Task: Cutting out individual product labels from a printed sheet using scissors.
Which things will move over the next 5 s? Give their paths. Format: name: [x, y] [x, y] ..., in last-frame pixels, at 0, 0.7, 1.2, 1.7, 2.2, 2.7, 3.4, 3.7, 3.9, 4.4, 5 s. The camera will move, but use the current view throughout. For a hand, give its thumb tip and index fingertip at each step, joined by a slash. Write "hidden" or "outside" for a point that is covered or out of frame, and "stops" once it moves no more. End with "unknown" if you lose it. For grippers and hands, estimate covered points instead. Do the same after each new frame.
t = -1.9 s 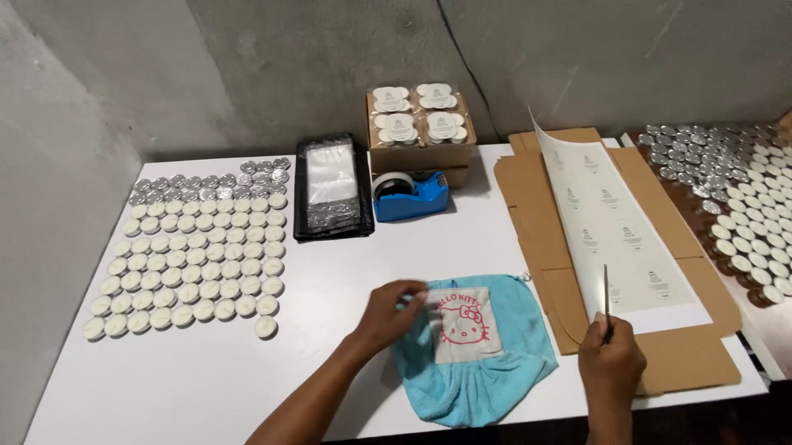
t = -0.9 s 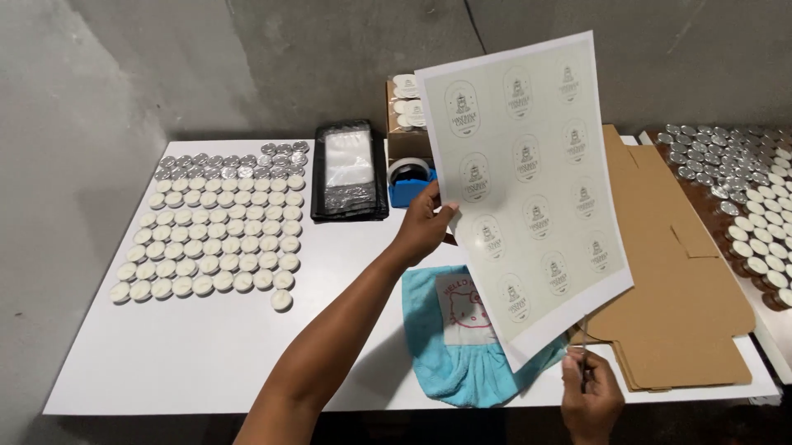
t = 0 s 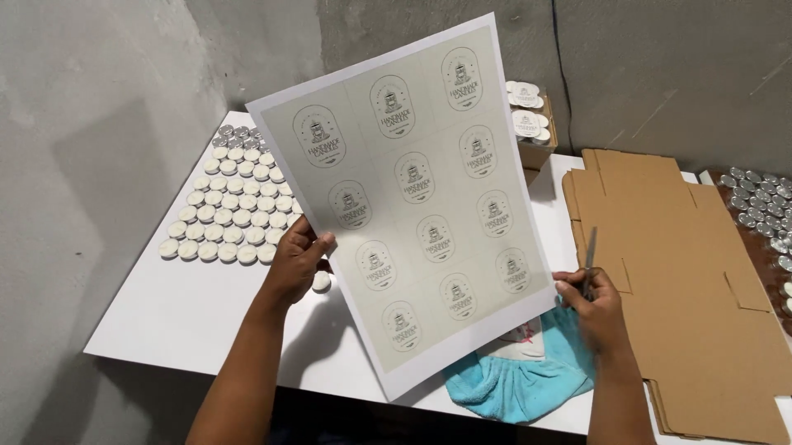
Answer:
printed label sheet: [421, 208] [480, 195] [476, 193] [473, 193] [471, 183] [475, 180] [486, 176] [488, 172] [489, 171] stops
black-handled scissors: [588, 272] [580, 277] [593, 316] [533, 335] [479, 375] [470, 363] [466, 348] stops
left hand: [330, 235]/[333, 221] [396, 264]/[387, 218] [402, 259]/[389, 215] [403, 254]/[402, 218] [402, 246]/[399, 209] [405, 246]/[403, 206] stops
right hand: [558, 287]/[573, 281] [548, 288]/[556, 279] [586, 314]/[565, 315] [523, 361]/[508, 318] [475, 389]/[464, 382] [464, 374]/[451, 366] [458, 363]/[448, 352] stops

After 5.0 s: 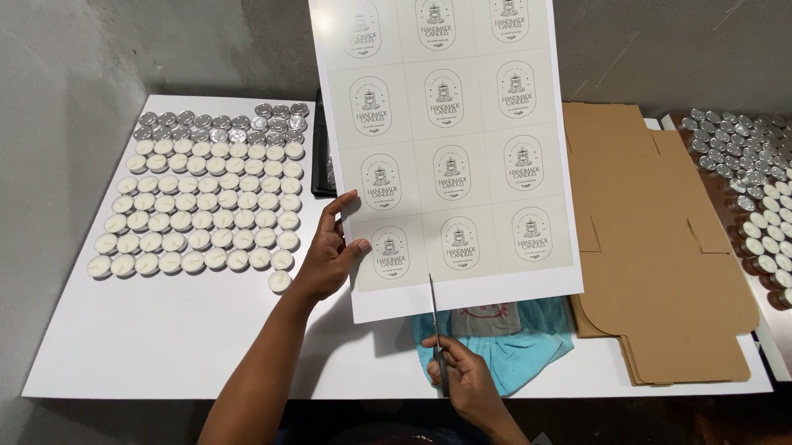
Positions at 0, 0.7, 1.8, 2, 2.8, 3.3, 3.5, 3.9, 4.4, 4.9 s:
printed label sheet: [448, 138] [459, 168] [451, 171] [453, 172] [454, 173] [454, 173] [457, 177] [463, 183] stops
black-handled scissors: [438, 340] [443, 338] [444, 334] [447, 331] [449, 321] [447, 321] [448, 315] [451, 308] stops
left hand: [366, 242]/[355, 194] [371, 246]/[359, 198] [385, 252]/[376, 206] [388, 252]/[381, 206] [390, 256]/[382, 211] [389, 254]/[383, 209] [391, 259]/[384, 214] [395, 264]/[390, 217] stops
right hand: [436, 358]/[423, 346] [434, 362]/[425, 337] [434, 362]/[451, 336] [436, 356]/[444, 314] [441, 341]/[432, 321] [435, 341]/[432, 318] [444, 337]/[437, 320] [450, 328]/[433, 314] [440, 329]/[433, 311] [445, 324]/[433, 307]

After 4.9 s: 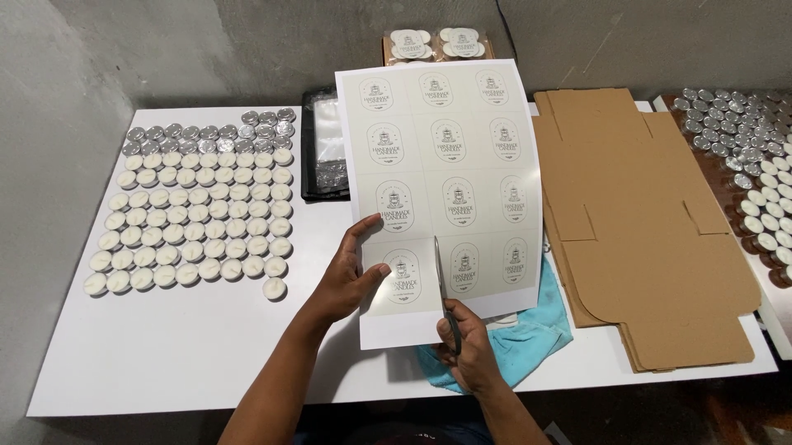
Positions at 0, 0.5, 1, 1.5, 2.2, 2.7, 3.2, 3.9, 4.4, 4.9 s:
printed label sheet: [450, 179] [452, 178] [455, 180] [457, 189] [461, 210] [449, 202] [362, 137] [340, 135] [347, 140] [345, 141]
black-handled scissors: [445, 300] [444, 302] [446, 303] [460, 311] [492, 328] [548, 343] [558, 321] [433, 290] stops
left hand: [388, 266]/[379, 218] [386, 266]/[379, 218] [390, 265]/[378, 215] [380, 168]/[380, 164] [385, 210]/[377, 181] [364, 215]/[355, 188] [313, 228]/[278, 208] [333, 238]/[288, 232] [332, 242]/[304, 238] [332, 243]/[301, 239]
right hand: [439, 321]/[427, 305] [435, 321]/[428, 306] [435, 321]/[429, 307] [455, 328]/[446, 318] [511, 345]/[481, 336] [564, 373]/[528, 348] [562, 357]/[527, 315] [424, 316]/[416, 292] [425, 308]/[415, 286] [423, 307]/[415, 287]

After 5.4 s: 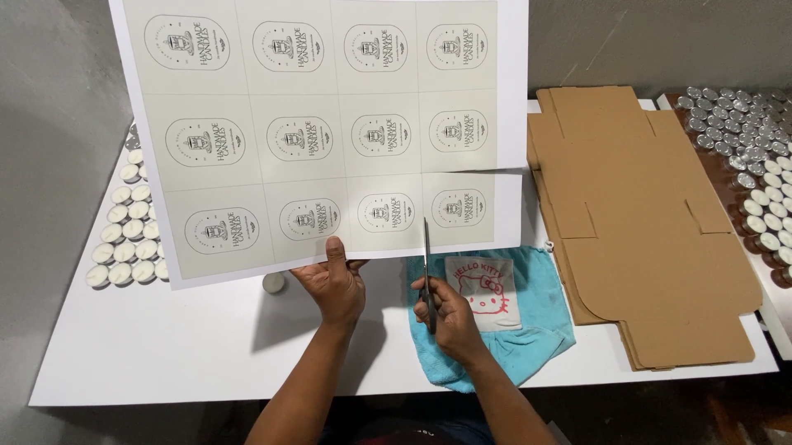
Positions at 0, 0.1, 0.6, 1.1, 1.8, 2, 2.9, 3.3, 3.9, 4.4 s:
printed label sheet: [339, 137] [340, 135] [339, 139] [350, 164] [356, 176] [348, 175] [357, 186] stops
black-handled scissors: [428, 277] [429, 276] [430, 276] [441, 287] [447, 294] [439, 293] [447, 294] [449, 291] [445, 286] [443, 286]
left hand: [327, 237]/[299, 234] [328, 235]/[299, 232] [331, 239]/[303, 234] [339, 268]/[309, 261] [349, 284]/[328, 275] [338, 276]/[314, 270] [349, 292]/[321, 288] [353, 308]/[332, 305] [355, 306]/[337, 303] [349, 297]/[327, 292]
right hand: [413, 303]/[413, 286] [413, 302]/[413, 285] [415, 305]/[416, 282] [429, 315]/[425, 298] [426, 326]/[429, 304] [421, 326]/[426, 301] [434, 327]/[445, 288] [436, 318]/[438, 290] [431, 315]/[433, 292] [427, 313]/[432, 288]

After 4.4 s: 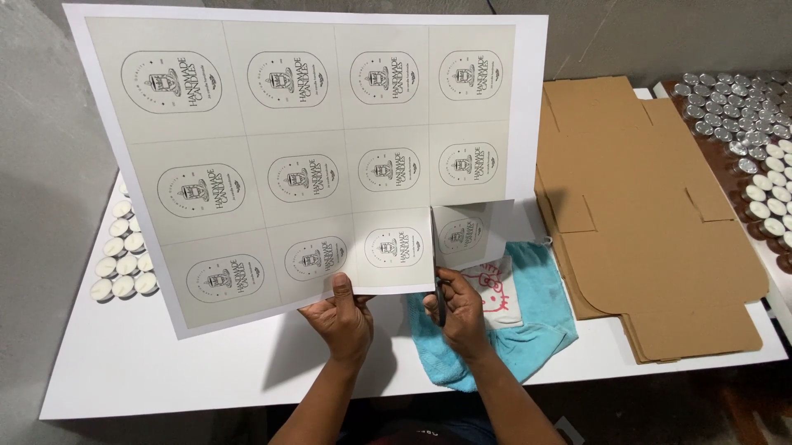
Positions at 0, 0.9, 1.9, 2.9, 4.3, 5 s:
printed label sheet: [343, 172] [349, 179] [341, 164] [397, 170] [604, 184] [590, 183]
black-handled scissors: [437, 269] [442, 275] [461, 265] [578, 251] [721, 284] [515, 237]
single paper label: [468, 234] hidden hidden hidden [427, 257] [413, 254]
left hand: [343, 282]/[321, 277] [345, 281]/[317, 277] [339, 280]/[313, 278] [351, 264]/[329, 250] [419, 280]/[397, 222] [388, 251]/[381, 226]
right hand: [421, 296]/[426, 272] [430, 305]/[436, 282] [450, 290]/[453, 270] [583, 255]/[558, 267] [692, 267]/[730, 259] [496, 264]/[504, 225]

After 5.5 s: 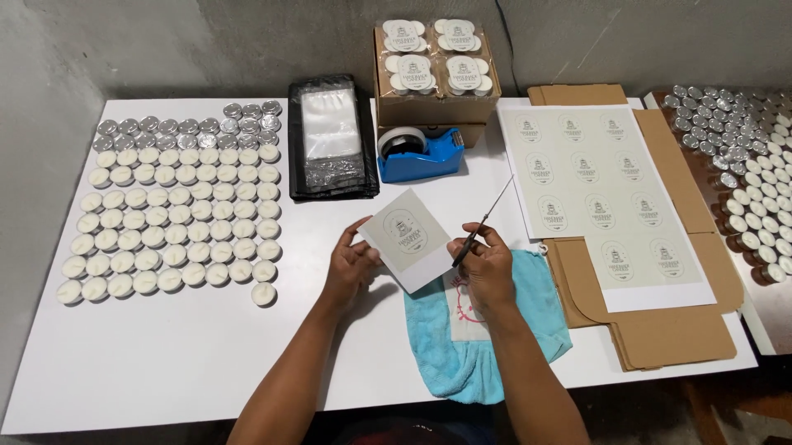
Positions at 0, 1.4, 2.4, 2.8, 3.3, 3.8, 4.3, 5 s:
black-handled scissors: [479, 226] [418, 312] [425, 306] [426, 305] [426, 303] [439, 298] stops
single paper label: [407, 240] [397, 240] [409, 249] [408, 249] [409, 248] [420, 252] [419, 253] [422, 259]
left hand: [378, 249]/[373, 223] [383, 262]/[376, 233] [394, 274]/[389, 242] [395, 276]/[389, 245] [396, 275]/[390, 244] [412, 283]/[407, 252] [413, 285]/[406, 253] [420, 294]/[410, 260]
right hand: [448, 246]/[464, 229] [411, 335]/[409, 309] [415, 332]/[415, 309] [415, 330]/[416, 309] [413, 329]/[419, 307] [425, 324]/[424, 293] stops

